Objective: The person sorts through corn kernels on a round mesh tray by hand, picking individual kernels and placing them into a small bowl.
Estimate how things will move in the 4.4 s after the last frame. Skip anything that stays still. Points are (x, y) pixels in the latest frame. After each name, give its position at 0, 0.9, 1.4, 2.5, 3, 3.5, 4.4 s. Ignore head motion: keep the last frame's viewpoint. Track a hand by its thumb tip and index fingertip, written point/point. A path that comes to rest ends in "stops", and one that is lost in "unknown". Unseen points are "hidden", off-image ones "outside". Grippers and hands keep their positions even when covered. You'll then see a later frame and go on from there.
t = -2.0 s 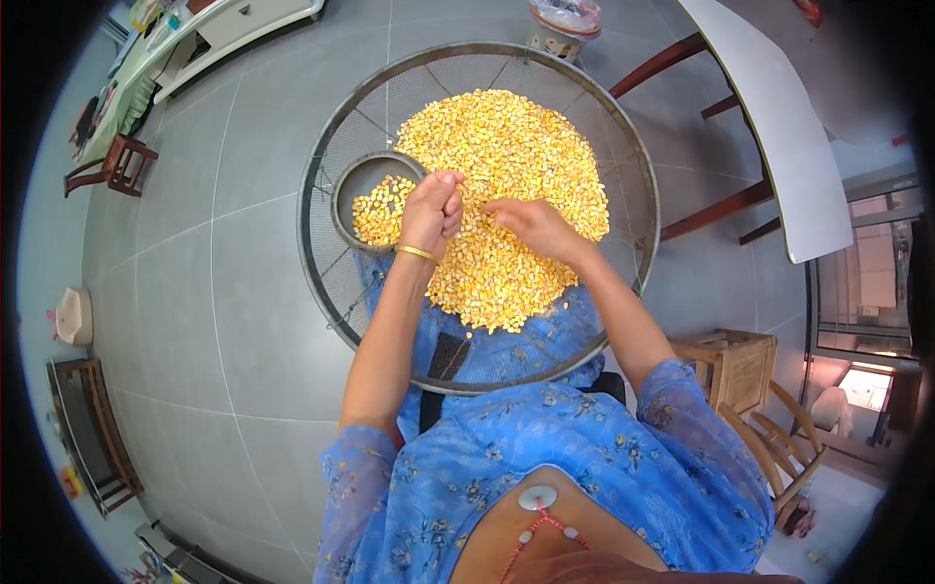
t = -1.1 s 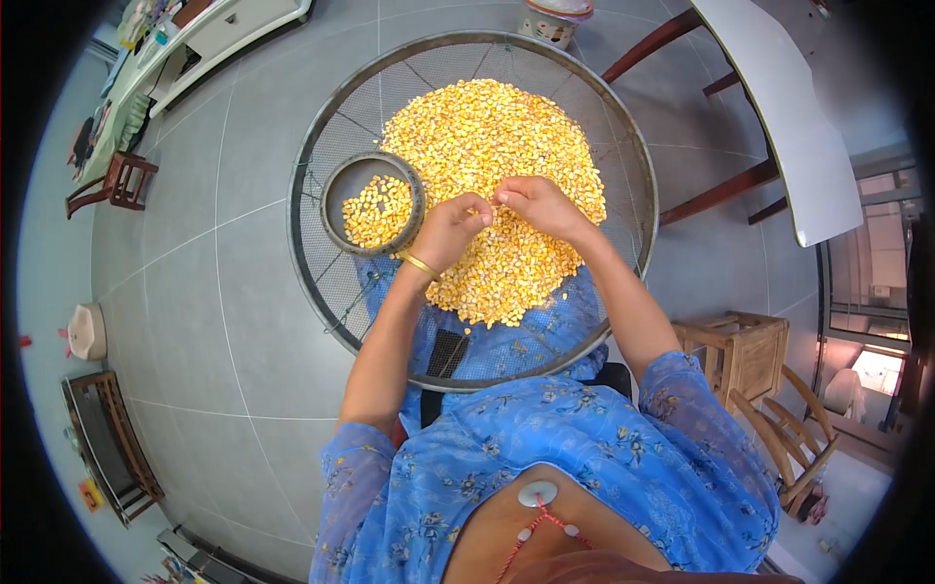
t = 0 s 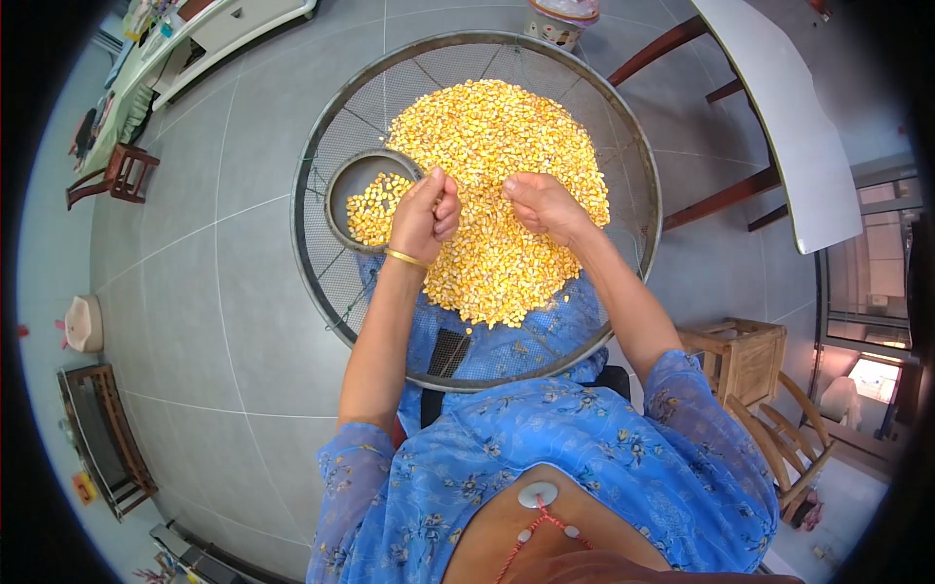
handful of yellow corn kernels: (517, 199) (564, 178) (569, 180) (551, 185) stops
left hand: (434, 170)/(452, 189) (486, 217)/(477, 210) (489, 204)/(479, 209) (472, 183)/(472, 189) (494, 210)/(485, 211) (430, 175)/(444, 180) (483, 225)/(479, 223)
right hand: (503, 190)/(504, 205) (563, 146)/(551, 157) (562, 146)/(551, 160) (548, 156)/(536, 171) (551, 151)/(543, 166) (496, 196)/(495, 204) (551, 150)/(539, 167)

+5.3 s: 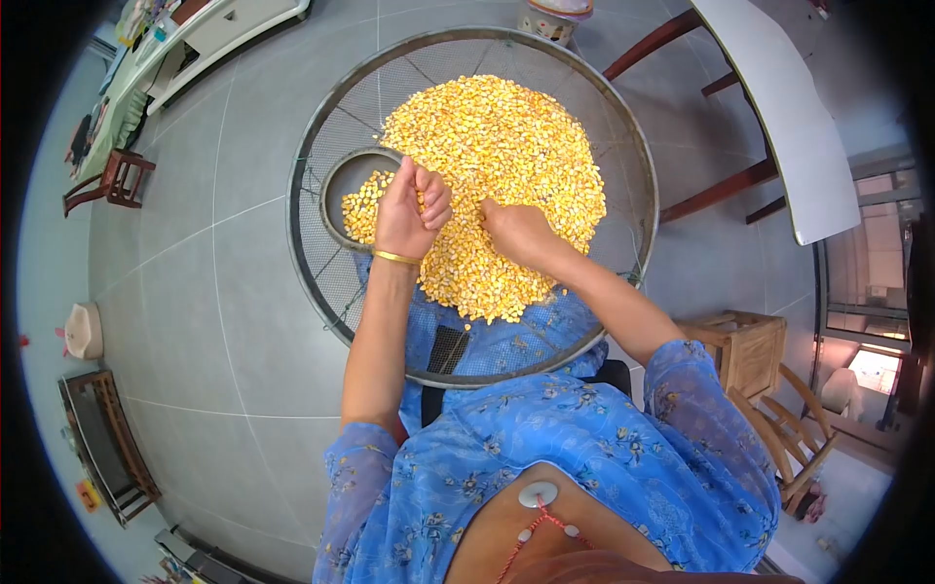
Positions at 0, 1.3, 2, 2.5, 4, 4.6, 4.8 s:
left hand: (410, 161)/(422, 179) (426, 174)/(436, 180) (491, 203)/(489, 208) (498, 238)/(490, 233) (480, 201)/(473, 193) (481, 181)/(480, 188) (435, 173)/(444, 177)
right hand: (490, 226)/(498, 224) (488, 211)/(491, 219) (528, 165)/(526, 178) (535, 148)/(533, 174) (547, 141)/(542, 160) (541, 145)/(531, 161) (520, 162)/(507, 175)

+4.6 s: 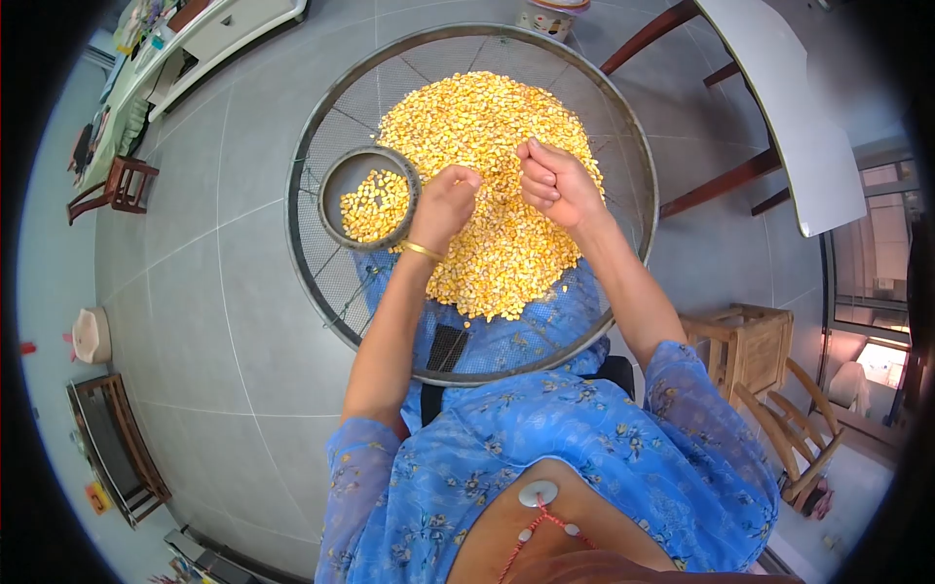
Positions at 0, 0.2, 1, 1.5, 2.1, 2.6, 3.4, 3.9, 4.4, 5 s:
left hand: (476, 178)/(475, 185) (428, 171)/(437, 175) (484, 212)/(477, 210) (483, 198)/(475, 202) (406, 161)/(425, 176) (477, 218)/(472, 215) (475, 208)/(464, 207) (418, 160)/(428, 192) (476, 225)/(474, 217) (468, 190)/(461, 190)
right hand: (534, 140)/(524, 156) (514, 158)/(501, 172) (532, 142)/(529, 159) (512, 160)/(504, 176) (496, 200)/(506, 199) (534, 139)/(532, 166) (486, 192)/(487, 200) (481, 210)/(486, 209) (531, 141)/(526, 164) (483, 192)/(484, 186)

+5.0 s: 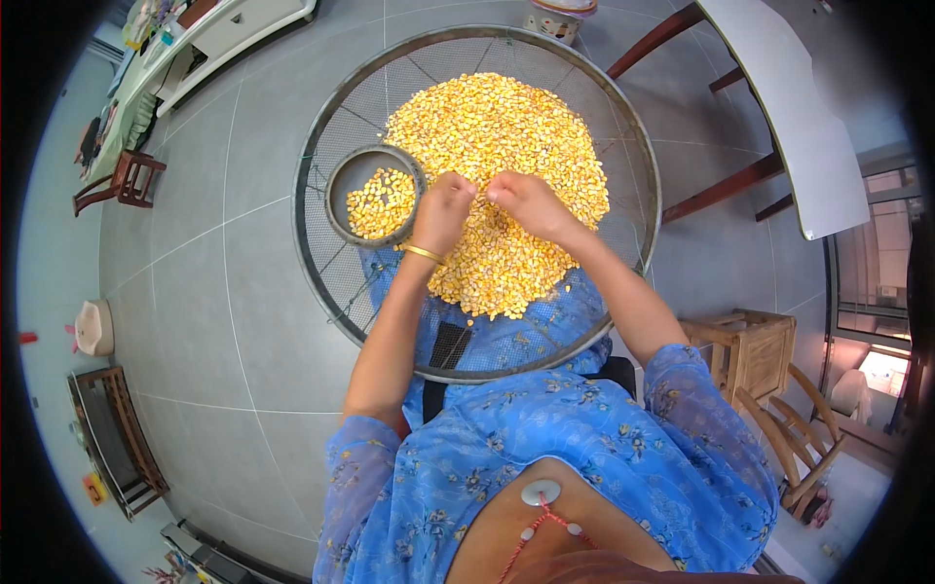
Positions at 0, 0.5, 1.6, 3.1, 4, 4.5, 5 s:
handful of yellow corn kernels: hidden (418, 193) (449, 198) hidden (434, 204) hidden hidden
handful of yellow corn kernels: hidden hidden hidden (572, 154) (551, 163) (540, 169) (538, 172)
left hand: (473, 189)/(467, 189) (417, 160)/(426, 176) (474, 185)/(477, 186) (503, 163)/(496, 154) (439, 173)/(451, 182) (443, 175)/(454, 193) (489, 241)/(490, 235)
right hand: (488, 191)/(489, 185) (501, 237)/(505, 233) (509, 203)/(511, 198) (559, 135)/(548, 142) (519, 184)/(518, 177) (539, 136)/(527, 151) (502, 178)/(507, 183)

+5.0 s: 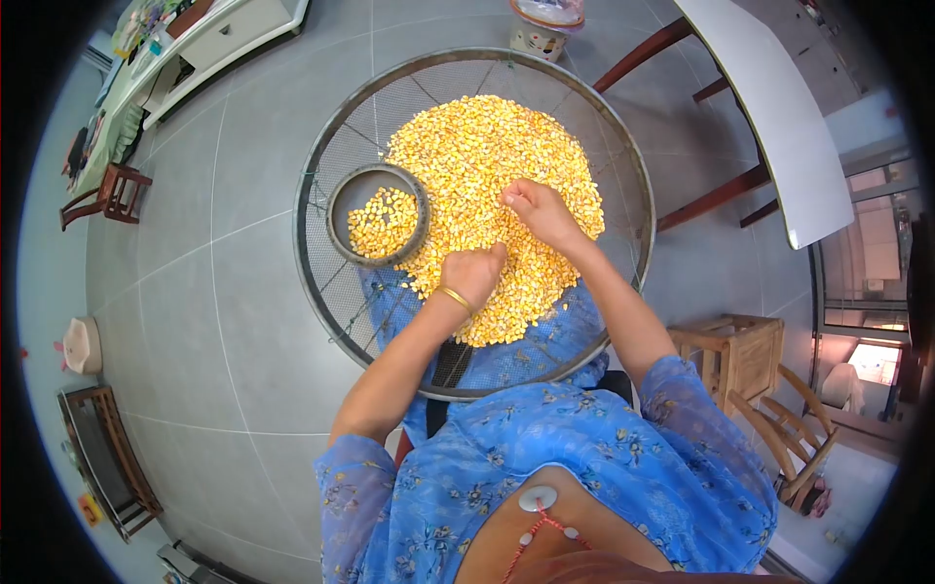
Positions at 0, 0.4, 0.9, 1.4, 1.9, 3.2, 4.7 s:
handful of yellow corn kernels: hidden hidden (441, 234) hidden hidden hidden (463, 228)
left hand: (491, 262)/(492, 255) (495, 239)/(490, 237) (439, 208)/(448, 221) (459, 204)/(471, 214) (481, 247)/(479, 245) (493, 227)/(484, 218) (482, 200)/(483, 208)
right hand: (505, 200)/(508, 204) (512, 219)/(515, 216) (527, 182)/(520, 192) (497, 207)/(503, 200) (546, 160)/(540, 176) (548, 157)/(539, 172) (551, 163)/(542, 166)

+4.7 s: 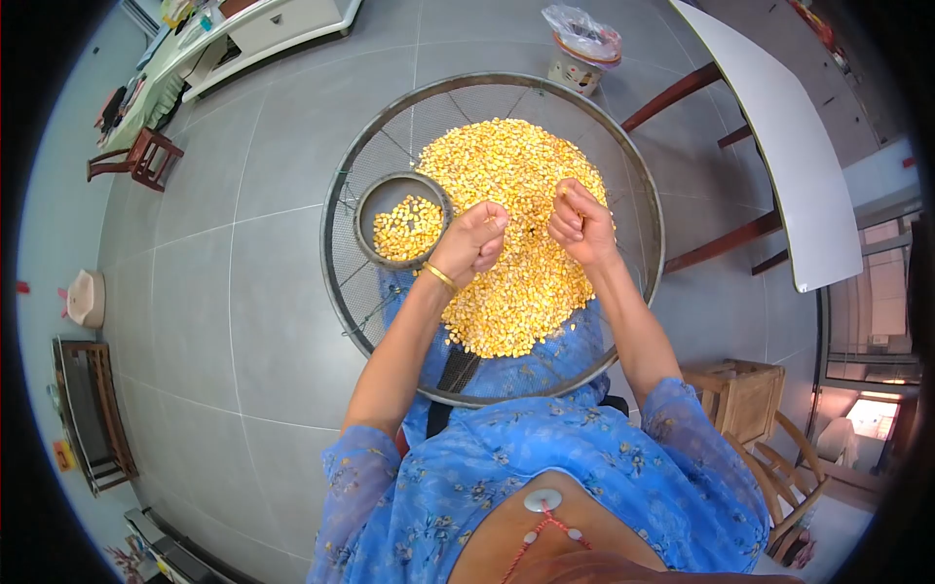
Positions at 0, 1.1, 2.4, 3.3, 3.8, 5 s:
handful of yellow corn kernels: (484, 239) (390, 201) hidden hidden hidden hidden
handful of yellow corn kernels: (574, 213) (428, 185) hidden hidden hidden hidden
few yellow corn kernels: hidden hidden hidden (563, 198) (545, 199) (585, 212)
left hand: (505, 216)/(504, 223) (371, 180)/(384, 172) (482, 228)/(495, 227) (506, 251)/(502, 239) (506, 256)/(498, 256) (490, 258)/(481, 243)
right hand: (572, 189)/(563, 190) (432, 151)/(416, 157) (531, 195)/(527, 198) (564, 188)/(560, 196) (545, 194)/(541, 204) (595, 182)/(581, 198)

